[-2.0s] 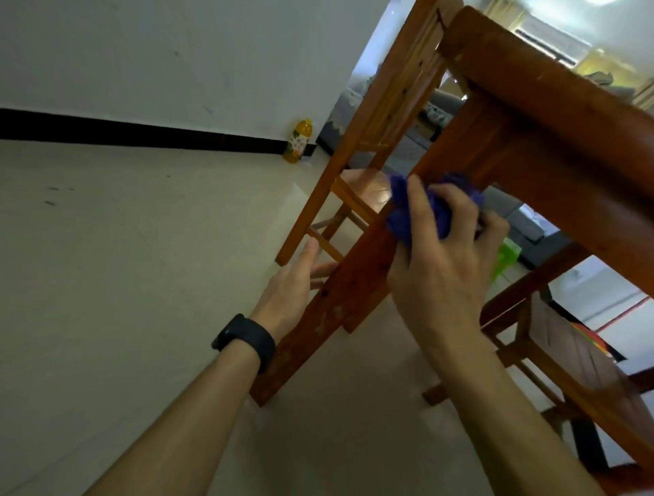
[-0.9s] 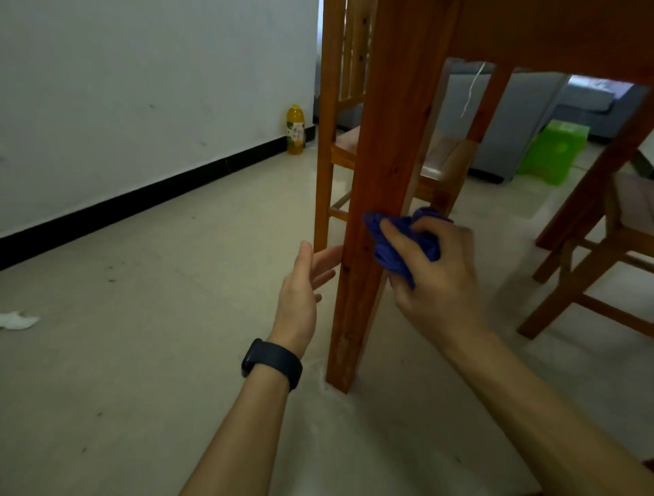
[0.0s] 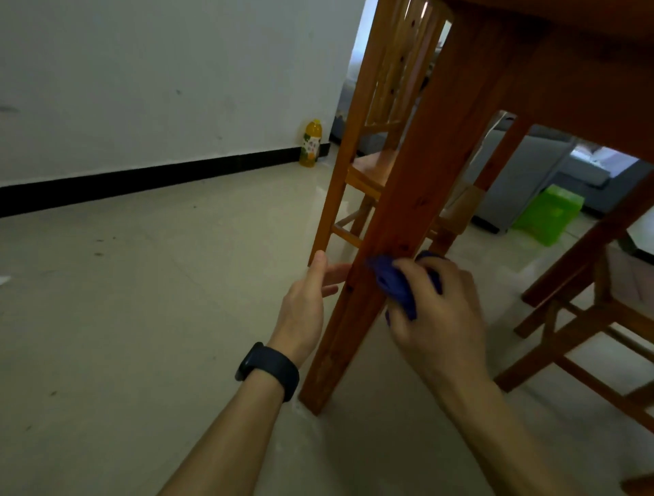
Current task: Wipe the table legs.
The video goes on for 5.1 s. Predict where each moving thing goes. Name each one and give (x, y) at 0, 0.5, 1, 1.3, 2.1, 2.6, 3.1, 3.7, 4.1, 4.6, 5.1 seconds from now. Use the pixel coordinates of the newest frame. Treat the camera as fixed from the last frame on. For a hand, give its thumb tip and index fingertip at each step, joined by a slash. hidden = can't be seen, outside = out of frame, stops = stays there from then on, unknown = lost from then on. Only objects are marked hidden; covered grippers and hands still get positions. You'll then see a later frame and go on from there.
blue cleaning cloth: (401, 283) (405, 263) (424, 222) (371, 320) (377, 297) (391, 371) (380, 341) (437, 238) (355, 388) (329, 448) (321, 462)
left hand: (320, 249)/(356, 262) (322, 249)/(355, 260) (322, 252)/(356, 261) (323, 259)/(356, 263) (330, 268)/(355, 276) (373, 273)/(368, 253) (382, 262)/(370, 253) (370, 243)/(381, 239) (350, 248)/(363, 244) (335, 276)/(350, 267) (336, 285)/(348, 276)
right hand: (388, 297)/(402, 258) (395, 278)/(409, 245) (398, 241)/(413, 197) (359, 359)/(355, 311) (373, 319)/(371, 280) (392, 346)/(381, 348) (365, 330)/(402, 306) (424, 233)/(465, 204) (363, 373)/(368, 355) (330, 410)/(325, 417) (327, 427)/(317, 441)

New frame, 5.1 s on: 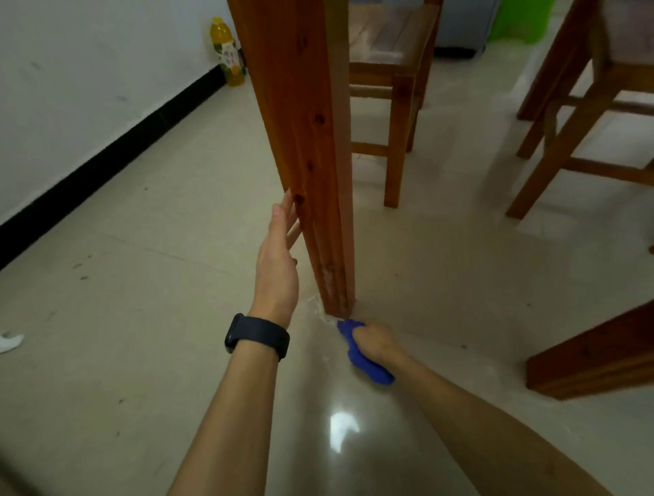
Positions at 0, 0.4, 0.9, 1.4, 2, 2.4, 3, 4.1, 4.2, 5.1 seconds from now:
blue cleaning cloth: (360, 355) (353, 340) (370, 356) (357, 331) (367, 333) (315, 280) (326, 287) (346, 321) (344, 316) (271, 274)
left hand: (275, 201)/(291, 185) (281, 207)/(289, 190) (300, 235)/(301, 219) (355, 332)/(345, 307) (372, 314)/(370, 319) (331, 286)/(309, 277) (341, 295)/(322, 283) (334, 317)/(334, 317) (324, 306)/(329, 311) (260, 260)/(261, 258)
right hand: (354, 326)/(350, 341) (347, 309)/(341, 305) (354, 342)/(353, 344) (352, 316)/(340, 323) (314, 221)/(338, 174) (318, 244)/(336, 212) (324, 245)/(342, 218) (320, 245)/(337, 216) (319, 245)/(337, 216) (313, 248)/(336, 216)

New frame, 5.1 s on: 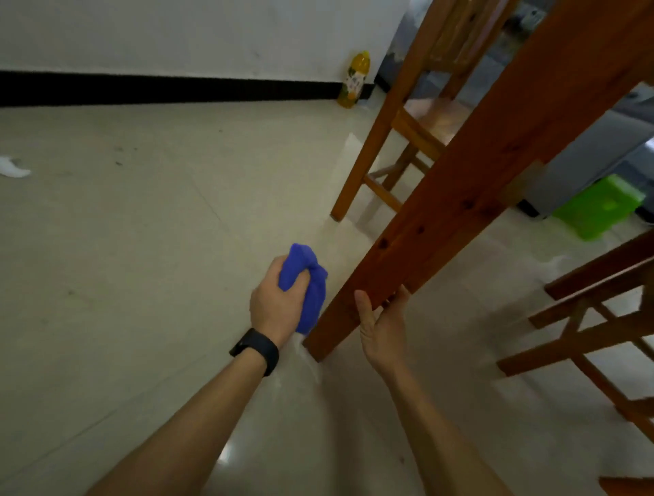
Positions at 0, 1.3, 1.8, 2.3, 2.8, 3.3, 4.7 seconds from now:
blue cleaning cloth: (306, 284) (295, 390) (248, 439) hidden hidden hidden outside
left hand: (304, 266)/(308, 266) (305, 388)/(304, 385) (255, 435)/(240, 399) unknown
right hand: (355, 288)/(386, 274) (405, 276)/(429, 254) (287, 411)/(291, 407) unknown

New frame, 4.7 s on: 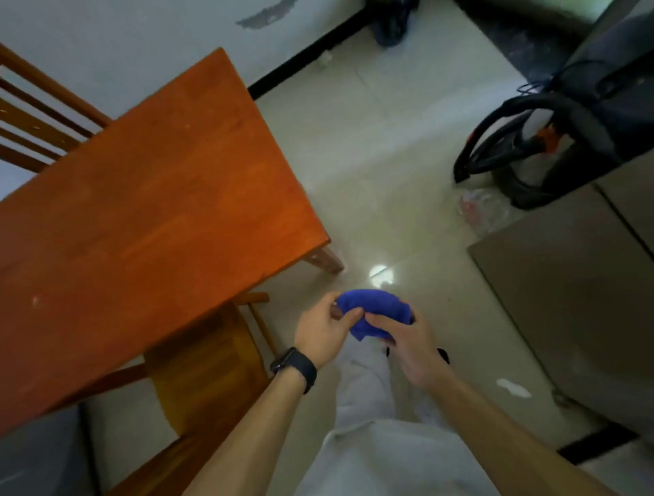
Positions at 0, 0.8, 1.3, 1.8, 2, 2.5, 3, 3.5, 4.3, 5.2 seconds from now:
blue cleaning cloth: (373, 310) (341, 297) (343, 273) (329, 262) (337, 275) (327, 258) (324, 263) (336, 273) (336, 276) (330, 278)
left hand: (362, 306)/(351, 297) (320, 295)/(313, 282) (301, 257)/(298, 247) (298, 263)/(301, 250) (303, 267)/(302, 252) (290, 269)/(301, 252) (297, 268)/(306, 260) (304, 272)/(310, 262) stops
right hand: (365, 319)/(374, 305) (346, 304)/(337, 285) (348, 282)/(336, 268) (329, 267)/(320, 263) (339, 279)/(328, 270) (332, 267)/(319, 266) (319, 266)/(316, 261) (333, 277)/(332, 267) (340, 273)/(342, 270) (334, 278)/(334, 273)

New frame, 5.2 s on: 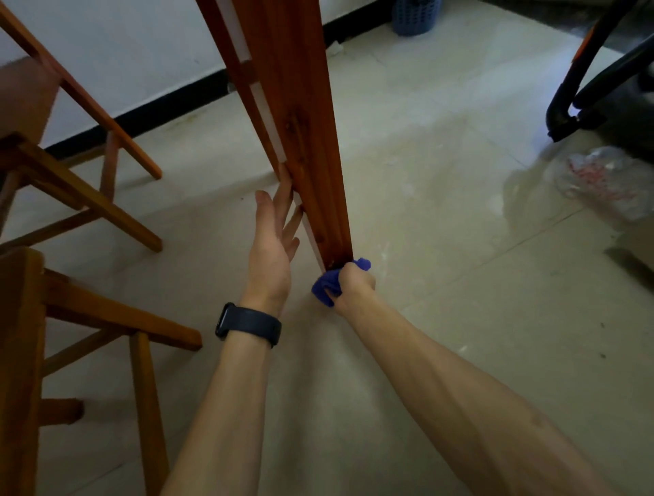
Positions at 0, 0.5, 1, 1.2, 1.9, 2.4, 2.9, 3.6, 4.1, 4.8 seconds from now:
blue cleaning cloth: (334, 281) (332, 261) (327, 252) (312, 272) (279, 277) (309, 247) (339, 244) (384, 266) (355, 303) (421, 371)
left hand: (263, 191)/(291, 169) (258, 188)/(288, 168) (325, 234)/(312, 226) (310, 253)/(299, 242) (273, 276)/(266, 268) (301, 246)/(296, 236) (327, 219)/(321, 211) (280, 177)/(293, 170) (273, 193)/(300, 184) (418, 347)/(397, 337)
right hand: (343, 280)/(343, 272) (337, 269)/(340, 253) (329, 255)/(323, 242) (322, 274)/(311, 261) (311, 183)/(323, 111) (310, 204)/(328, 129) (330, 238)/(333, 222) (379, 270)/(378, 257) (355, 306)/(360, 299) (426, 373)/(417, 349)

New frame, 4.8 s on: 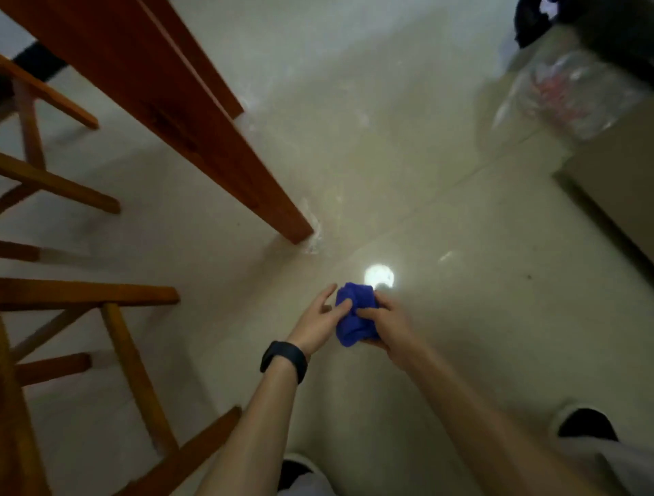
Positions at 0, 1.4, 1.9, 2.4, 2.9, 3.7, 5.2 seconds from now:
blue cleaning cloth: (357, 314) hidden hidden hidden hidden hidden outside

